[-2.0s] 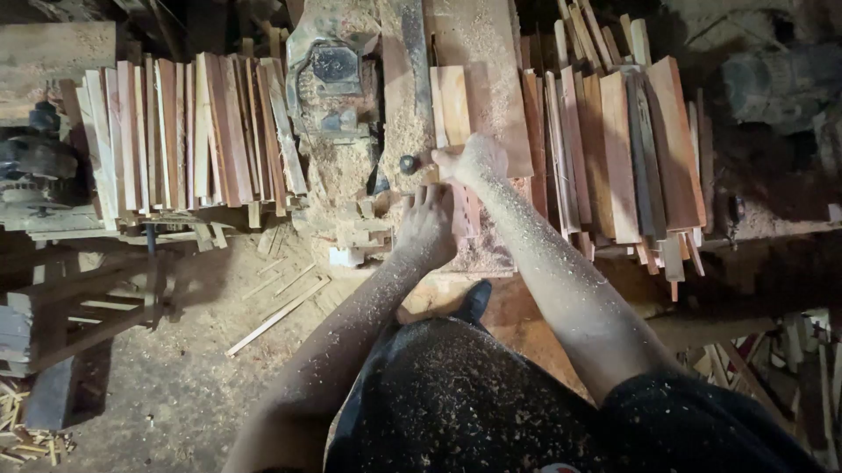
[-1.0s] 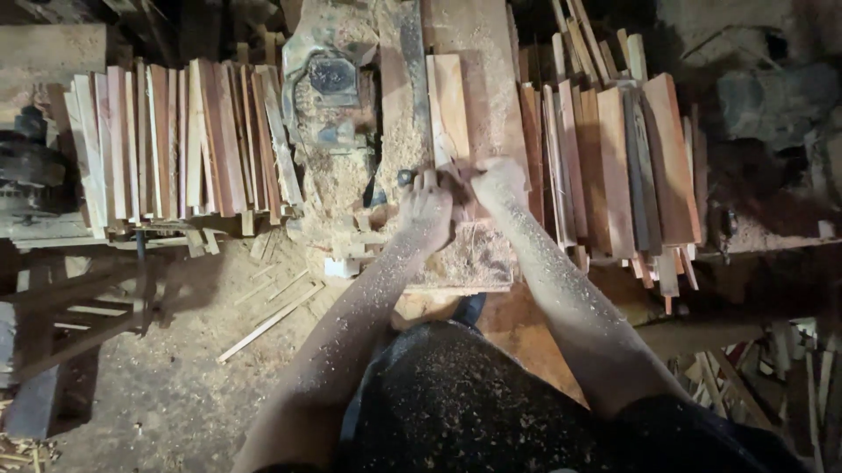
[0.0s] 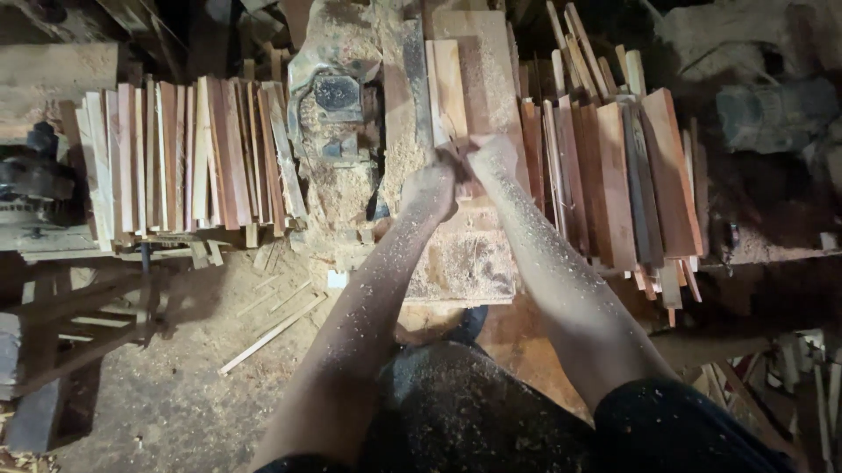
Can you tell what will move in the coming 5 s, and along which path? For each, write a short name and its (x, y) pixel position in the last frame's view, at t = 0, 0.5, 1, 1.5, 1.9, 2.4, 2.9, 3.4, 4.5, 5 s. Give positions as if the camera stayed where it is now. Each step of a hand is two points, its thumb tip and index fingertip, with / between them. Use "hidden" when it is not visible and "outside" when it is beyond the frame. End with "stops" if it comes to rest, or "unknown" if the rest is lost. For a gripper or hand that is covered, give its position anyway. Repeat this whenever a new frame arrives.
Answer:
pale wooden board: (450, 116) (457, 226) (471, 175) (454, 211) (453, 204) (454, 201) (454, 193) (454, 188) (453, 153) (458, 196)
left hand: (449, 200)/(446, 172) (459, 260)/(450, 250) (465, 256)/(459, 241) (466, 282)/(444, 238) (452, 279)/(443, 247) (460, 291)/(451, 242) (453, 285)/(447, 234) (453, 283)/(448, 228) (455, 242)/(448, 185) (476, 279)/(448, 249)
right hand: (464, 156)/(464, 143) (487, 261)/(476, 247) (479, 170)/(481, 200) (456, 206)/(462, 200) (457, 204)/(460, 197) (458, 196)/(461, 190) (458, 188)/(460, 181) (456, 182)/(459, 176) (453, 149)/(461, 143) (459, 196)/(464, 197)

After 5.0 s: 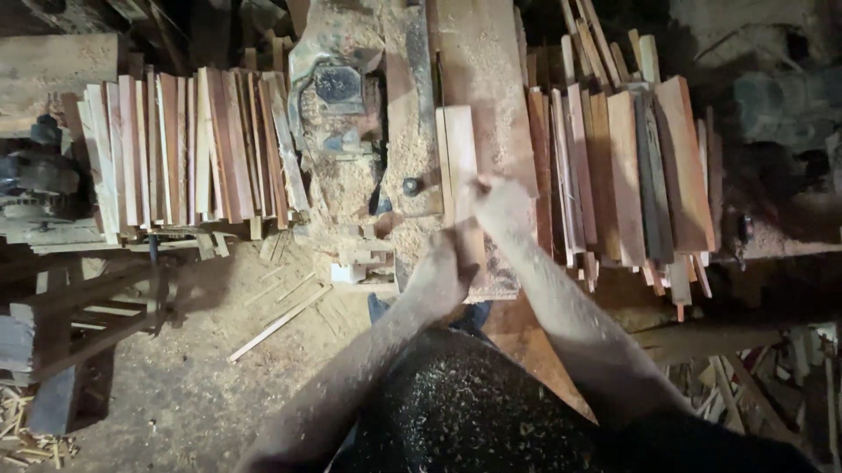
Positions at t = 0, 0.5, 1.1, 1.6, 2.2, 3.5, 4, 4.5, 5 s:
pale wooden board: (460, 187) (515, 199) (539, 233) (480, 224) (457, 226) (456, 197) (454, 183) (452, 166) (451, 153)
narrow wooden strip: hidden hidden (520, 132) (508, 151) (514, 128) stops
left hand: (478, 271)/(450, 241) (492, 260)/(494, 246) (512, 207)/(534, 179) (480, 226)/(468, 234) (462, 232)/(442, 233) (446, 267)/(449, 239) (431, 253)/(445, 227) (448, 252)/(441, 209) (445, 226)/(440, 200)
right hand: (461, 187)/(466, 187) (513, 188)/(530, 196) (516, 185)/(513, 178) (515, 186)/(506, 186) (448, 197)/(455, 190) (461, 209)/(459, 202) (459, 203)/(458, 193) (458, 189)/(456, 179) (459, 172)/(459, 165)

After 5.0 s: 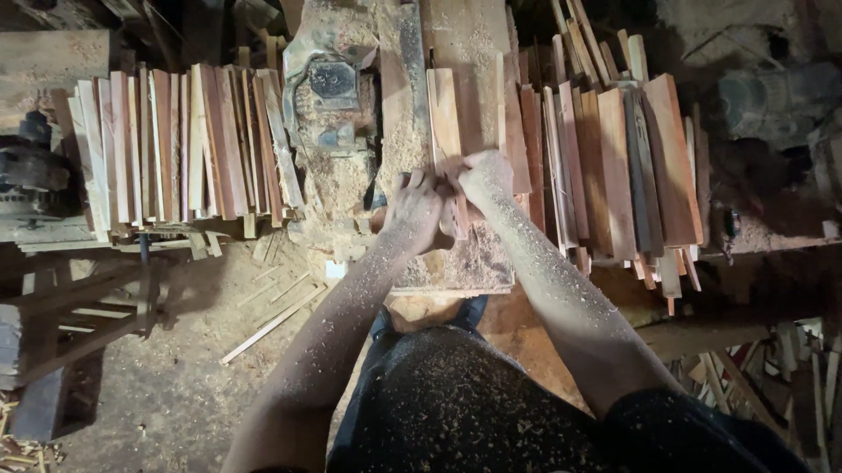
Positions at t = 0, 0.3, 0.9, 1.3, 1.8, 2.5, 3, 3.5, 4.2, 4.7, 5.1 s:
pale wooden board: (447, 151) (447, 144) (447, 127) (446, 123) (455, 224) (460, 215) (453, 207) (451, 197) (451, 187) (447, 172) (448, 159)
left hand: (442, 223)/(437, 197) (440, 225)/(437, 190) (445, 214)/(446, 170) (443, 209)/(446, 164) (451, 264)/(439, 252) (462, 269)/(461, 269) (468, 285)/(450, 236) (444, 260)/(445, 220) (457, 265)/(454, 223) (452, 237)/(445, 199) (448, 241)/(443, 185)
right hand: (456, 170)/(455, 162) (456, 166)/(455, 164) (458, 149)/(458, 146) (457, 144)/(459, 142) (473, 252)/(465, 247) (455, 203)/(457, 208) (454, 202)/(457, 196) (449, 192)/(453, 186) (452, 179)/(454, 177) (449, 162)/(451, 164) (445, 179)/(450, 176)

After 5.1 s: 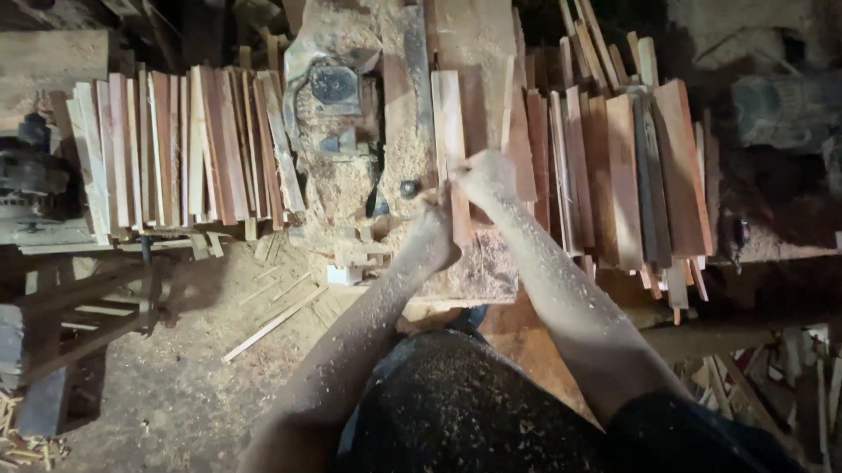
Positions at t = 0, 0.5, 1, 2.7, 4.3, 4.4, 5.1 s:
pale wooden board: (451, 156) (447, 132) (450, 139) (486, 200) (442, 248) (448, 247) (451, 233)
thin pale wooden slat: hidden hidden hidden (495, 116) (497, 146) (497, 141) (498, 137)
left hand: (451, 240)/(446, 183) (443, 219)/(440, 160) (447, 223)/(448, 175) (491, 263)/(485, 246) (431, 322)/(435, 289) (435, 322)/(438, 289) (457, 313)/(450, 279)
right hand: (448, 177)/(453, 174) (447, 153)/(453, 151) (454, 159)/(461, 166) (475, 212)/(492, 200) (488, 206)/(489, 209) (479, 201)/(480, 204) (457, 241)/(444, 246)

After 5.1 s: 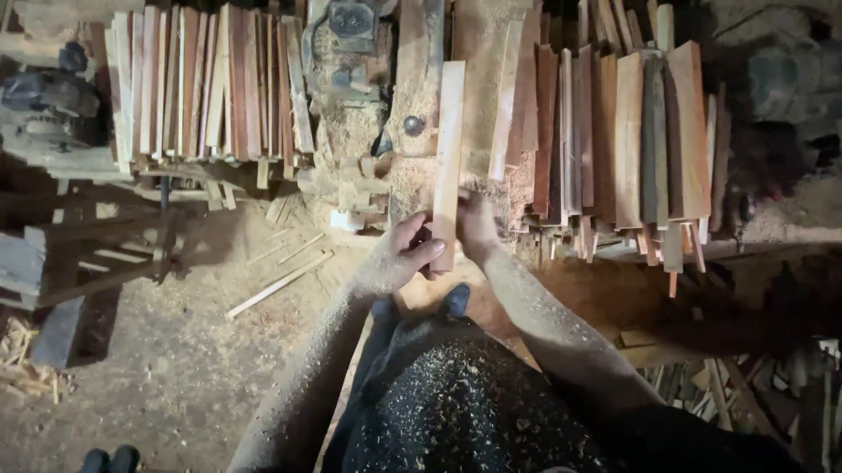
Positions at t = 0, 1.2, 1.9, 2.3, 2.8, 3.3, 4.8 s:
pale wooden board: (449, 164) (453, 154) (453, 143) (455, 128) (453, 107) (455, 95) (452, 176)
left hand: (446, 240)/(444, 214) (456, 248)/(439, 211) (455, 231)/(443, 186) (453, 220)/(450, 165) (454, 198)/(447, 143) (460, 177)/(451, 124) (434, 177)/(440, 204)
right hand: (457, 192)/(444, 197) (443, 156)/(453, 164) (440, 146)/(449, 154) (436, 132)/(446, 142) (442, 112)/(449, 120) (455, 126)/(458, 130) (467, 179)/(450, 148)

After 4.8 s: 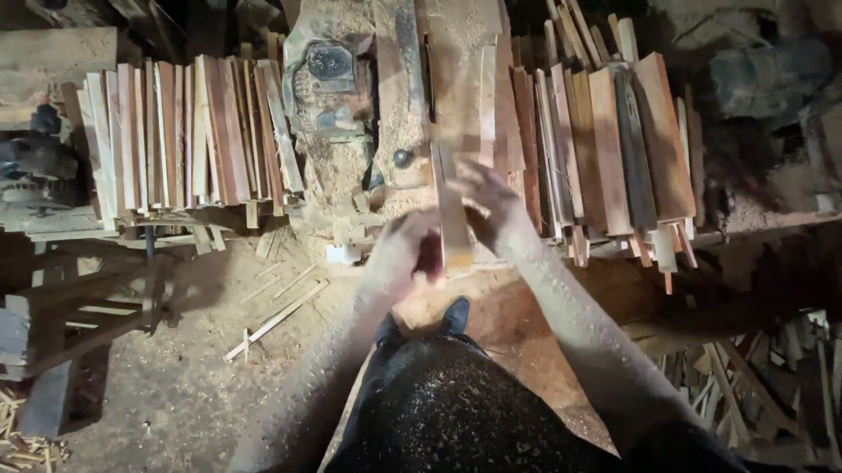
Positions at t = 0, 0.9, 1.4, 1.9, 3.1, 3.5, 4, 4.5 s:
pale wooden board: (451, 208) (444, 190) (443, 181) (442, 172) (434, 126) (436, 113) (450, 194) (470, 123)
narrow tan wooden stick: hidden hidden hidden hidden hidden hidden (466, 195) (518, 167)
left hand: (435, 211)/(444, 237) (464, 285)/(441, 217) (452, 272)/(442, 211) (447, 259)/(441, 198) (453, 198)/(439, 151) (439, 194)/(436, 144) (456, 243)/(459, 222) (476, 185)/(465, 164)
right hand: (465, 207)/(446, 181) (440, 182)/(446, 179) (438, 171)/(444, 168) (440, 166)/(445, 161) (431, 150)/(439, 147) (436, 138)/(444, 141) (461, 206)/(468, 199) (516, 174)/(521, 168)

